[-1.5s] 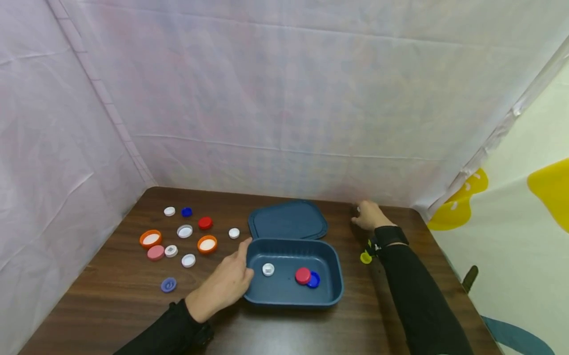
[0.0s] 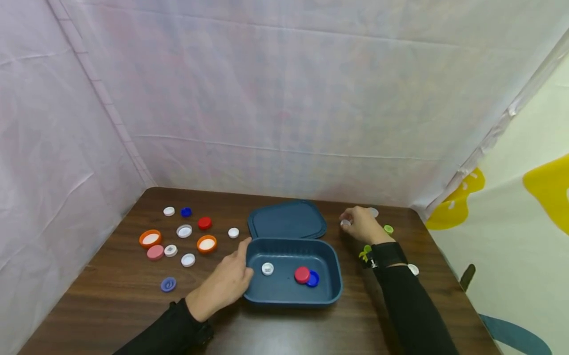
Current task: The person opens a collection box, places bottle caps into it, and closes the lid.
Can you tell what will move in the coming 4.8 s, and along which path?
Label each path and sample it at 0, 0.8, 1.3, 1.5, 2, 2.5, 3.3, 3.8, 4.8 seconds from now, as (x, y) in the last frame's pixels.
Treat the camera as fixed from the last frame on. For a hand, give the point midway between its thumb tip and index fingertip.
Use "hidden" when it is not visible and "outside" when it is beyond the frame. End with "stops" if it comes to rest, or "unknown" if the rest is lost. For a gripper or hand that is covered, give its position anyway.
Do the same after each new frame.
small white bottle cap: (345, 224) (337, 227) (331, 233) (323, 239) (309, 254) (299, 258) stops
right hand: (339, 221) (331, 226) (324, 232) (317, 239) (303, 255) (299, 260) (304, 253) (309, 245) (347, 215)

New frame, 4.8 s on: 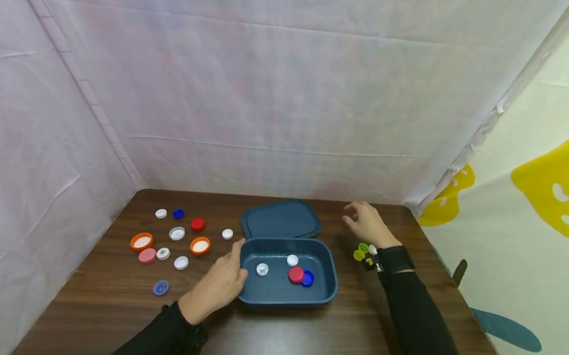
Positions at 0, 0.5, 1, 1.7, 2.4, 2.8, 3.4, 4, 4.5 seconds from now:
translucent bottle cap: (365, 210) (365, 210) (363, 210) (360, 216) (355, 216) (351, 216) (342, 222) (328, 231) (312, 250)
right hand: (341, 214) (355, 207) (355, 210) (353, 215) (348, 214) (343, 214) (335, 221) (320, 231) (304, 253)

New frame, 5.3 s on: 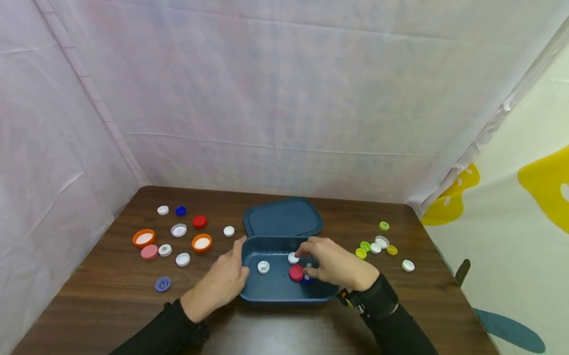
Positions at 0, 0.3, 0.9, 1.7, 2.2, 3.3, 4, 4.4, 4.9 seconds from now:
green bottle cap: (384, 226) (384, 226) (384, 226) (384, 226) (381, 230) (353, 221) (332, 228) (317, 241) (318, 256)
right hand: (298, 265) (303, 256) (332, 230) (375, 225) (375, 228) (349, 222) (328, 229) (313, 243) (304, 253)

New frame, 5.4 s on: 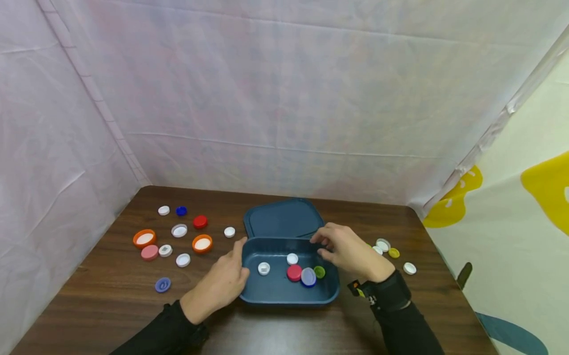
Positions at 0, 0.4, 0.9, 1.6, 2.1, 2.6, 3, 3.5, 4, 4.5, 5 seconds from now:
translucent white bottle cap: (383, 245) (383, 245) (383, 245) (383, 245) (381, 245) (378, 241) (374, 237) (357, 236) (334, 238) (306, 260) (292, 273)
right hand: (313, 247) (325, 239) (348, 231) (377, 237) (374, 243) (372, 240) (366, 235) (349, 235) (327, 239) (300, 262) (298, 265)

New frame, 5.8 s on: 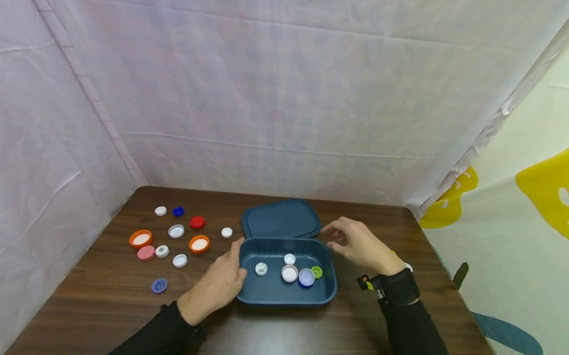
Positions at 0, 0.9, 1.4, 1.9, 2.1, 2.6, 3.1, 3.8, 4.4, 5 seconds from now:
green bottle cap: (358, 247) (358, 247) (358, 246) (358, 242) (357, 241) (343, 237) (324, 243) (307, 263) stops
right hand: (323, 240) (358, 244) (354, 246) (353, 244) (352, 242) (339, 238) (320, 246) (310, 255) (326, 243) (346, 248)

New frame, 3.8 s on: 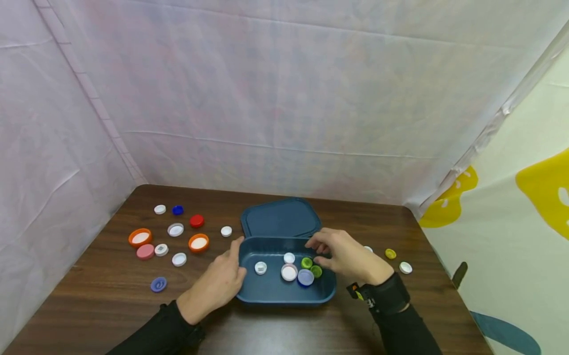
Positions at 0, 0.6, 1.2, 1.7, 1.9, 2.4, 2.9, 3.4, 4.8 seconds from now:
yellow bottle cap: (355, 256) (355, 256) (355, 256) (353, 255) (352, 254) (350, 250) (340, 241) (324, 244) (308, 265)
right hand: (309, 254) (326, 242) (345, 247) (345, 253) (345, 254) (344, 252) (334, 242) (318, 246) (320, 245)

